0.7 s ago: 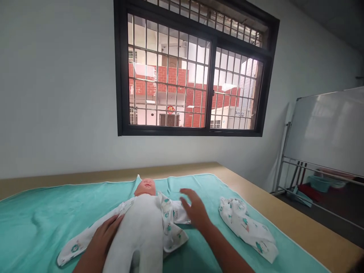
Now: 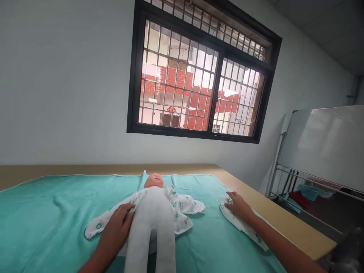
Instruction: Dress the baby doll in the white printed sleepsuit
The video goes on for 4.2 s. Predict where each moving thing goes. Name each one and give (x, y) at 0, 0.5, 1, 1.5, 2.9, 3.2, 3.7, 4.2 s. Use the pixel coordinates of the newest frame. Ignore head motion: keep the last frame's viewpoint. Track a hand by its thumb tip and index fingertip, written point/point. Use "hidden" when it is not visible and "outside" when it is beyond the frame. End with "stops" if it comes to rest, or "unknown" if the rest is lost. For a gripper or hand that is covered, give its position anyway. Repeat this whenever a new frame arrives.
white printed baby pants: (242, 221) (243, 205) hidden hidden hidden hidden hidden hidden
left hand: (133, 212)/(136, 207) (128, 209)/(131, 208) outside/(204, 240) unknown
right hand: (228, 205)/(226, 198) (234, 177)/(237, 177) (222, 195)/(232, 199) outside outside unknown

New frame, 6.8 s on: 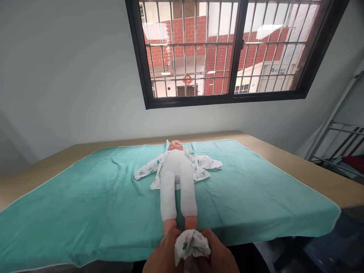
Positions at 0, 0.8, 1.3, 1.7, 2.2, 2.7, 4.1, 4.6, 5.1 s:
white printed baby pants: (191, 247) (198, 225) (192, 226) (194, 225) (190, 223) (181, 221) (179, 208) (181, 194) (183, 189)
left hand: (181, 252)/(183, 239) (201, 217)/(201, 211) (193, 230)/(195, 206) (198, 221)/(201, 206) (183, 205)/(188, 201) (165, 197)/(157, 210) (170, 173)/(175, 173) (173, 182)/(176, 181) (184, 198)/(180, 180)
right hand: (195, 247)/(199, 252) (202, 223)/(203, 222) (207, 223)/(206, 214) (209, 214)/(207, 208) (212, 203)/(212, 200) (216, 192)/(214, 191) (174, 193)/(171, 189) (185, 187)/(175, 184) (186, 187)/(175, 181)

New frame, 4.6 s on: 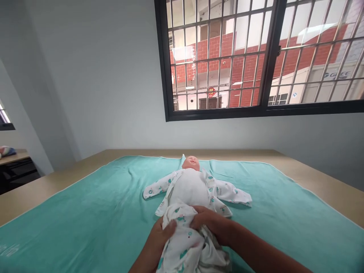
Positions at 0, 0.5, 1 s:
white printed baby pants: (187, 243) (189, 234) (178, 235)
left hand: (177, 220)/(183, 215) (188, 254)/(188, 215) (171, 219)/(172, 206)
right hand: (192, 232)/(181, 223) (194, 233)/(181, 217) (192, 271)/(176, 234)

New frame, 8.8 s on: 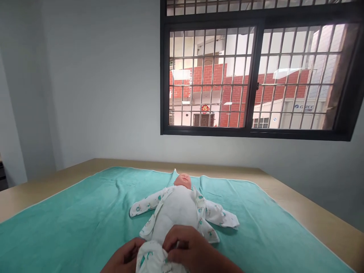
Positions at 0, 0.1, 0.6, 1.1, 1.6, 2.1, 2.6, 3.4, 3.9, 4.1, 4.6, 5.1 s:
white printed baby pants: (156, 259) (158, 261) (159, 256) (170, 260) (169, 261) (190, 247) (190, 243) (191, 249) (192, 251) (192, 250) (192, 239) (187, 223)
baby doll in printed top: (179, 207) (180, 207) (181, 206) (180, 206) (180, 206) (185, 201) (185, 200) (185, 201) (185, 201) (185, 201) (185, 199) (184, 194)
right hand: (168, 254)/(167, 250) (173, 245)/(175, 250) outside (201, 258)/(192, 255) (196, 248)/(195, 243) (204, 212)/(202, 210) (198, 207)/(193, 217) (199, 208)/(203, 211) (209, 218)/(207, 214) (207, 219)/(203, 212) (202, 203)/(203, 203) (199, 197)/(202, 201)

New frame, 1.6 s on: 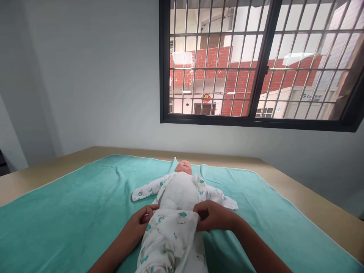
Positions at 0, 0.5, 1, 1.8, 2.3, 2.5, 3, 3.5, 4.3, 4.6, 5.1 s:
white printed baby pants: (171, 243) (190, 230) (191, 228) (193, 234) (193, 235) (194, 234) (192, 223) (187, 209) (189, 209) stops
baby doll in printed top: (181, 193) (186, 188) (186, 187) (186, 188) (186, 188) (186, 188) (186, 186) (184, 182) stops
left hand: (160, 219)/(150, 222) (172, 199)/(167, 201) (180, 211)/(182, 210) (175, 194)/(174, 199) (173, 194)/(172, 197) (172, 197)/(173, 190) (174, 190)/(175, 186) (172, 182)/(171, 188) (176, 190)/(180, 194) (177, 189)/(181, 188) (176, 185)/(180, 185)
right hand: (197, 231)/(196, 227) (205, 199)/(203, 196) (199, 194)/(194, 202) (201, 195)/(204, 197) (209, 204)/(208, 200) (207, 205)/(204, 198) (203, 190)/(204, 190) (199, 184)/(203, 188) unknown

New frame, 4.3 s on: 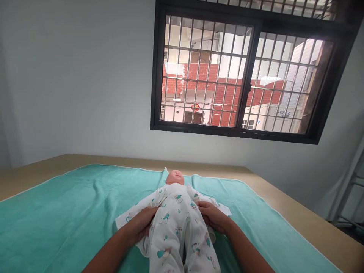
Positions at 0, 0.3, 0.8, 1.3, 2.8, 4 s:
left hand: (167, 208)/(171, 213) (168, 207)/(173, 206) (167, 202)/(172, 201) (167, 202)/(171, 203) (157, 202)/(159, 194) (156, 195)/(158, 197)

